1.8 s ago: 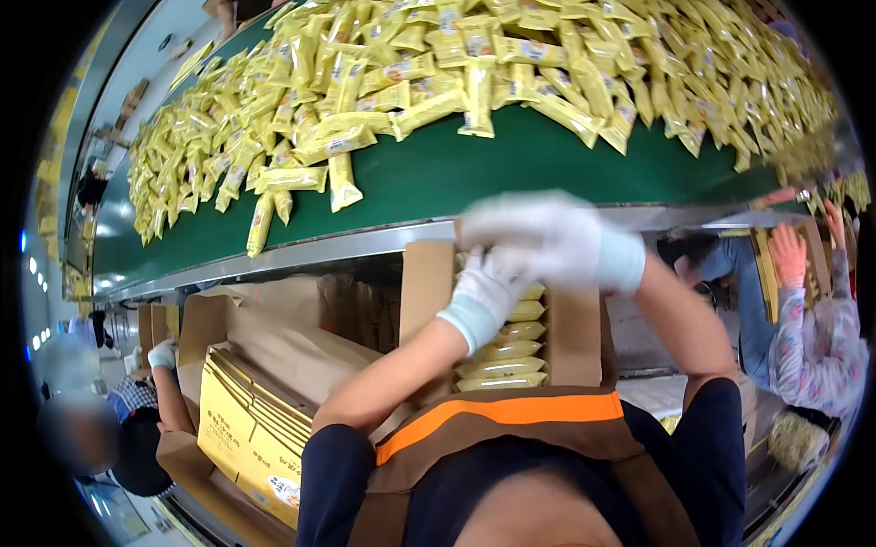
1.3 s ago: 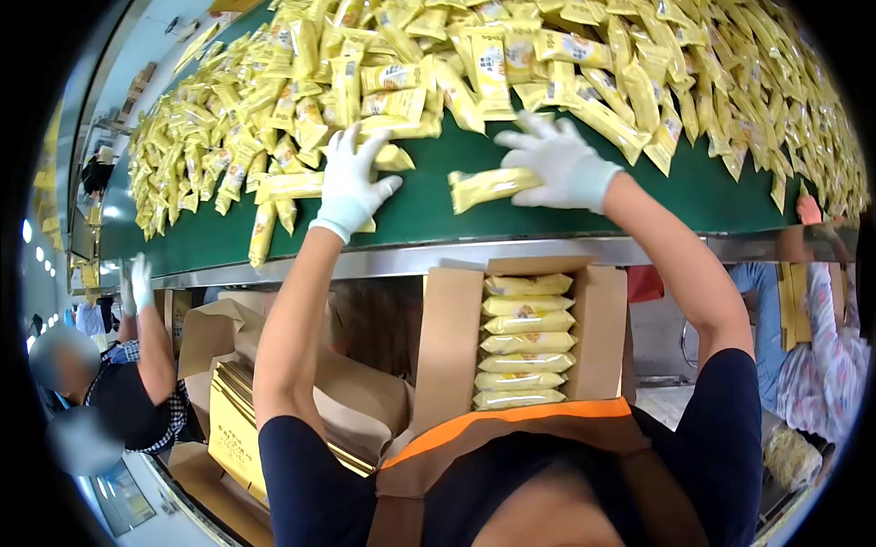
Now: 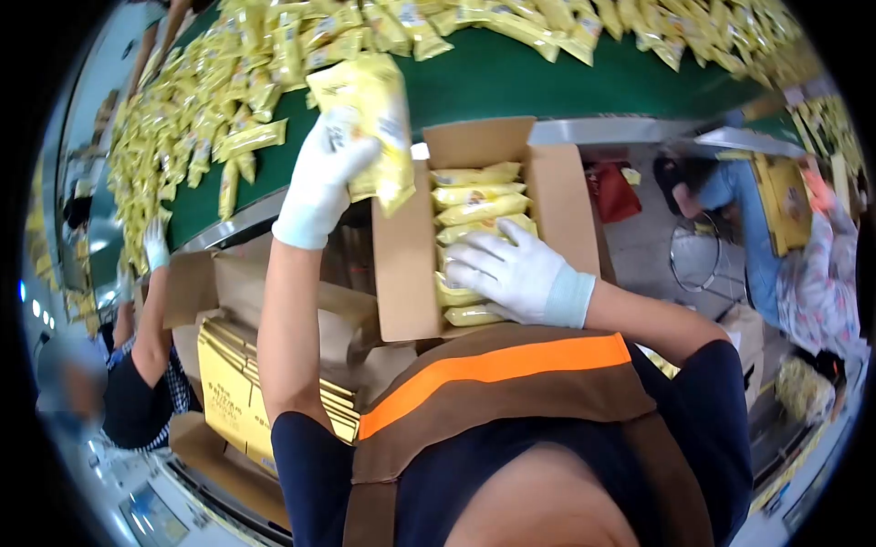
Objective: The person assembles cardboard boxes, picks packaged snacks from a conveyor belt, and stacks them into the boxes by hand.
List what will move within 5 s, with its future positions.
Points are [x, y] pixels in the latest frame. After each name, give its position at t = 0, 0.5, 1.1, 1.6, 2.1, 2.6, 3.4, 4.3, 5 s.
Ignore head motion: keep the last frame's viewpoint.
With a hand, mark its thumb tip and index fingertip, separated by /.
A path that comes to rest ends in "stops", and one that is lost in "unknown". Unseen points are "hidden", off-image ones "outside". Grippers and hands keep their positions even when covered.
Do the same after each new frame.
yellow cardboard box: [482, 239] [482, 239] [458, 125] hidden hidden hidden hidden hidden hidden
yellow cardboard box: hidden hidden [538, 225] [538, 225] [538, 225] [510, 210] [522, 214] [522, 209] [533, 250]
bunch of yellow snack packets: [370, 126] [516, 222] [485, 24] hidden hidden hidden hidden hidden hidden
bunch of yellow snack packets: [472, 267] [499, 296] [499, 296] hidden hidden hidden hidden hidden hidden
left hand: [372, 145]/[383, 101] [501, 232]/[505, 184] [322, 164]/[326, 133] [344, 189]/[340, 162] [354, 188]/[347, 157] [440, 229]/[403, 206] [379, 239]/[366, 206] [337, 337]/[332, 193] [512, 342]/[559, 281]
right hand: [489, 292]/[459, 266] [570, 247]/[546, 234] [653, 182]/[638, 160] unknown

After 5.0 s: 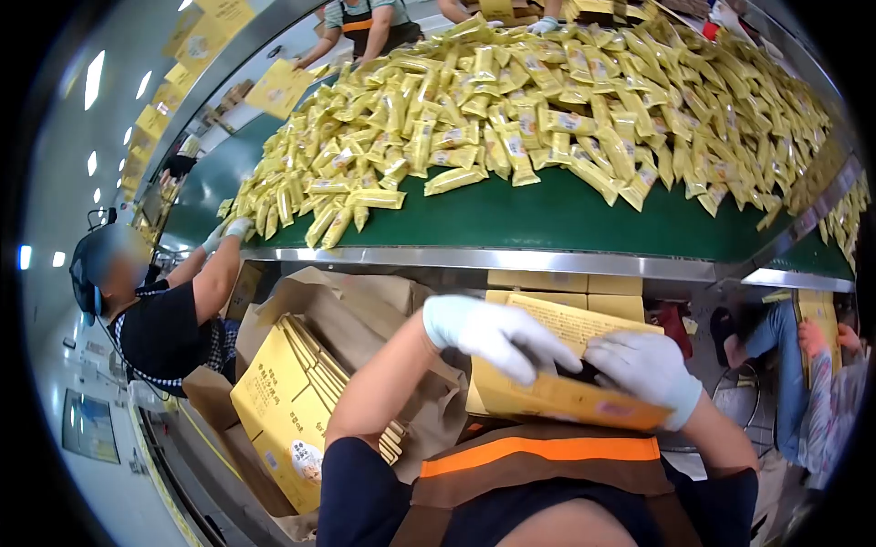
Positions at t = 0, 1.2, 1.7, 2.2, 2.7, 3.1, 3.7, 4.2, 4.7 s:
yellow cardboard box: [568, 362] [551, 332] [569, 342] [579, 338] [572, 332] [581, 331] [608, 320] stops
bunch of yellow snack packets: hidden hidden hidden hidden hidden [475, 165] [483, 173] [509, 187] [582, 159]
bunch of yellow snack packets: hidden hidden hidden hidden hidden hidden [563, 132] [604, 164] [611, 186]
left hand: [529, 387]/[574, 360] [557, 301]/[563, 252] [554, 338]/[560, 297] [547, 338]/[555, 293] [551, 337]/[556, 290] [558, 327]/[564, 285] [495, 187]/[469, 156] [509, 202]/[493, 175] [583, 178]/[574, 144]
right hand: [607, 368]/[600, 341] [564, 408]/[566, 390] [614, 353]/[619, 312] [646, 330]/[647, 296] [601, 357]/[629, 304] [624, 337]/[625, 301] [563, 152]/[574, 131] [611, 185]/[615, 156] [592, 205]/[591, 186]

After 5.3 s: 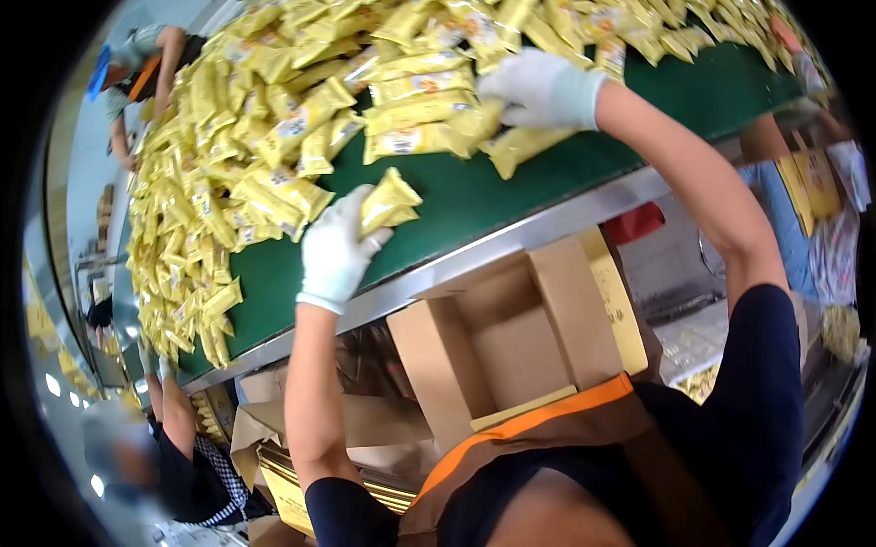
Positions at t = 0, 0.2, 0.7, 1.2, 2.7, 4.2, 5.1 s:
bunch of yellow snack packets: [383, 205] [352, 219] [366, 220] [420, 139] [272, 221] [359, 225] [544, 286]
bunch of yellow snack packets: [479, 120] [492, 72] [535, 173] [545, 79] [403, 136] [546, 352] [545, 363]
left hand: [385, 232]/[363, 191] [357, 235]/[327, 202] [360, 247]/[342, 212] [425, 189]/[407, 129] [281, 222]/[244, 206] [374, 269]/[314, 207] [550, 328]/[568, 265]
right hand: [507, 112]/[488, 93] [523, 92]/[520, 73] [565, 189]/[551, 135] [541, 84]/[535, 63] [385, 171]/[390, 129] [547, 391]/[512, 358] [537, 401]/[520, 376]

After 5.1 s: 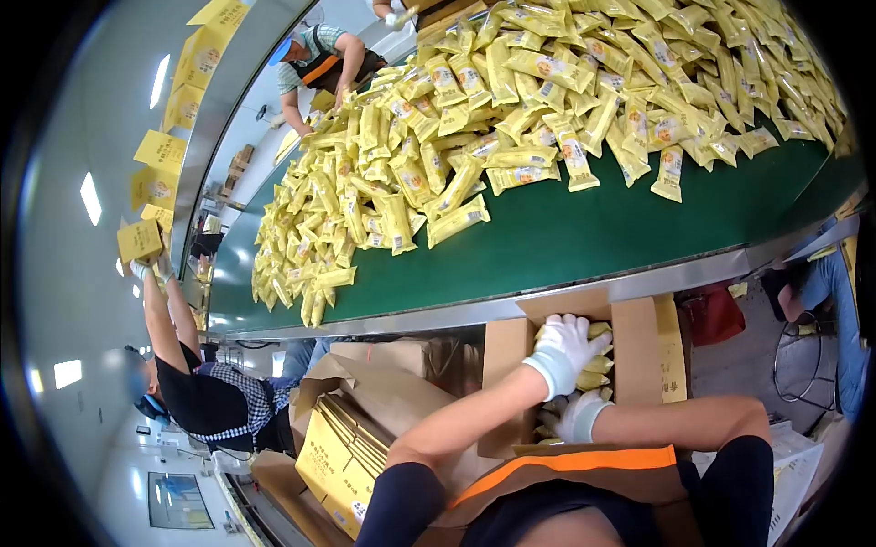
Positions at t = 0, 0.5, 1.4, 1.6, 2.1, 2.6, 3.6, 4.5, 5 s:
bunch of yellow snack packets: [586, 349] [593, 348] [598, 335] stops
bunch of yellow snack packets: [568, 417] [590, 412] [597, 393] stops
bunch of yellow snack packets: [397, 224] [397, 224] [409, 219] [426, 223] [420, 216] [483, 238] [469, 235] [490, 239] [459, 202]
bunch of yellow snack packets: hidden hidden hidden hidden [556, 202] [569, 198] [590, 226] [611, 190] [634, 218]
left hand: [572, 376]/[602, 331] [578, 367]/[606, 339] [424, 244]/[409, 216] [438, 249]/[407, 225] [439, 233]/[418, 221] [473, 257]/[466, 230] [467, 259]/[453, 236] [490, 273]/[474, 229] [469, 227]/[438, 197]
right hand: [544, 437]/[541, 416] [547, 441]/[545, 427] [503, 212]/[492, 183] [529, 229]/[515, 203] [561, 213]/[541, 179] [597, 184]/[583, 175] [598, 240]/[606, 215] [621, 224]/[623, 171] [649, 245]/[642, 198]

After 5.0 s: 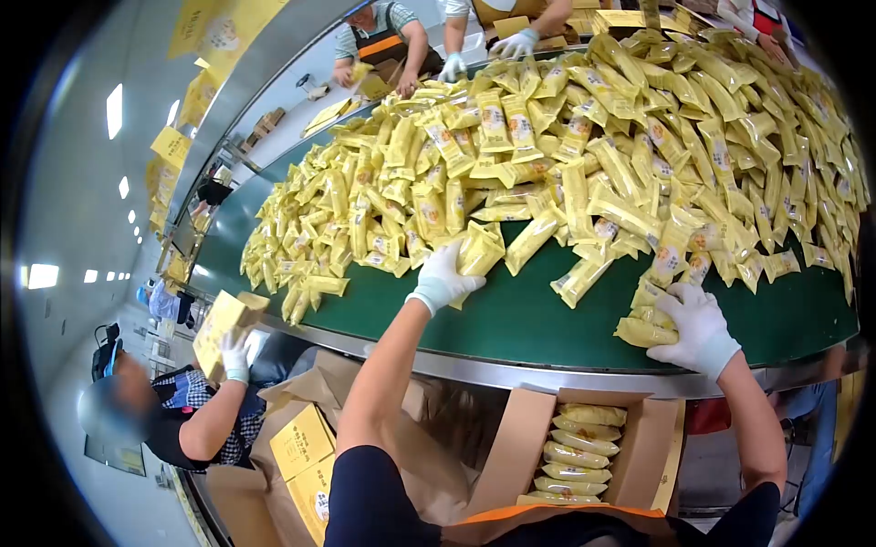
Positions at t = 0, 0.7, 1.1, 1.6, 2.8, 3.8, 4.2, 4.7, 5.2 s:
bunch of yellow snack packets: [478, 253] [479, 273] [478, 238] [482, 270] [460, 369] [473, 421] [599, 446] [615, 447] [619, 442]
bunch of yellow snack packets: [649, 323] [659, 339] [575, 314] [592, 327] [604, 420] [592, 484] [566, 493] [567, 502] [570, 505]
left hand: [481, 282]/[457, 240] [487, 301]/[465, 240] [490, 261]/[459, 211] [485, 300]/[467, 242] [402, 375]/[479, 330] [414, 438]/[487, 385] [572, 480]/[609, 403] [583, 478]/[632, 420] [600, 461]/[642, 424]
right hand: [656, 353]/[663, 305] [663, 369]/[668, 311] [603, 339]/[592, 286] [610, 355]/[598, 301] [625, 451]/[617, 383] [622, 483]/[614, 420] [573, 501]/[553, 478] [570, 512]/[554, 490] [587, 523]/[568, 507]

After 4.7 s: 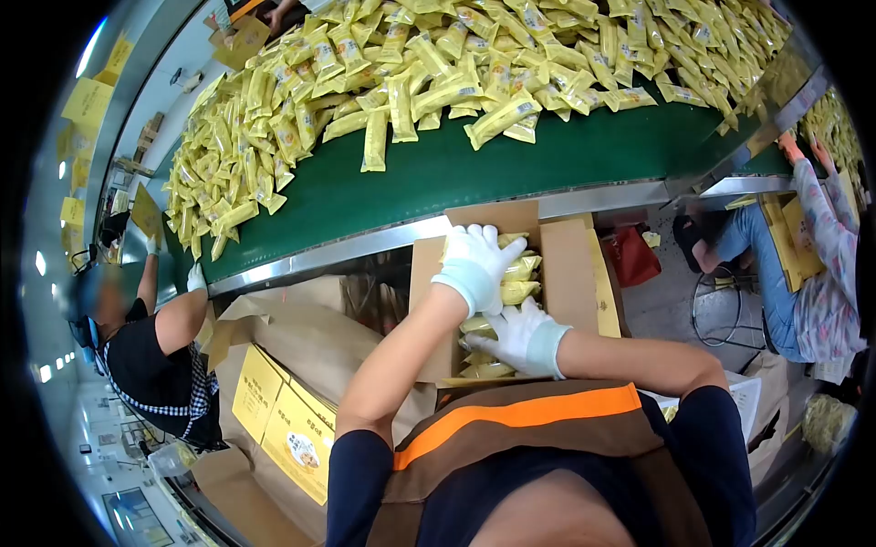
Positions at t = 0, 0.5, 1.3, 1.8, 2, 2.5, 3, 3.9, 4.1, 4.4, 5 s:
bunch of yellow snack packets: [509, 269] [517, 270] [513, 249] [513, 249] [513, 249] [513, 249] [513, 249] [513, 249] [513, 249] hidden hidden
bunch of yellow snack packets: [490, 345] [495, 347] [516, 322] [516, 322] [516, 322] [516, 322] [516, 322] [516, 322] [516, 322] hidden hidden
bunch of yellow snack packets: hidden hidden [404, 86] [400, 130] [473, 122] [451, 144] [449, 152] [394, 175] [387, 186] [535, 223] [526, 229]
bunch of yellow snack packets: [502, 119] [502, 119] [491, 117] [530, 185] [534, 116] [521, 148] [547, 131] [552, 136] [509, 279] [503, 322] [521, 299]
left hand: [491, 310]/[517, 242] [507, 296]/[532, 247] [475, 163]/[481, 137] [411, 146]/[394, 116] [457, 141]/[453, 107] [436, 163]/[436, 133] [442, 180]/[443, 140] [352, 167]/[404, 149] [343, 181]/[402, 162] [523, 263]/[527, 202] [547, 281]/[539, 228]
right hand: [497, 352]/[472, 336] [519, 358]/[492, 348] [496, 123]/[486, 91] [544, 177]/[537, 154] [543, 132]/[553, 115] [533, 159]/[542, 135] [557, 156]/[566, 125] [561, 123]/[533, 125] [531, 298]/[512, 255] [511, 343]/[490, 299] [585, 259]/[567, 255]

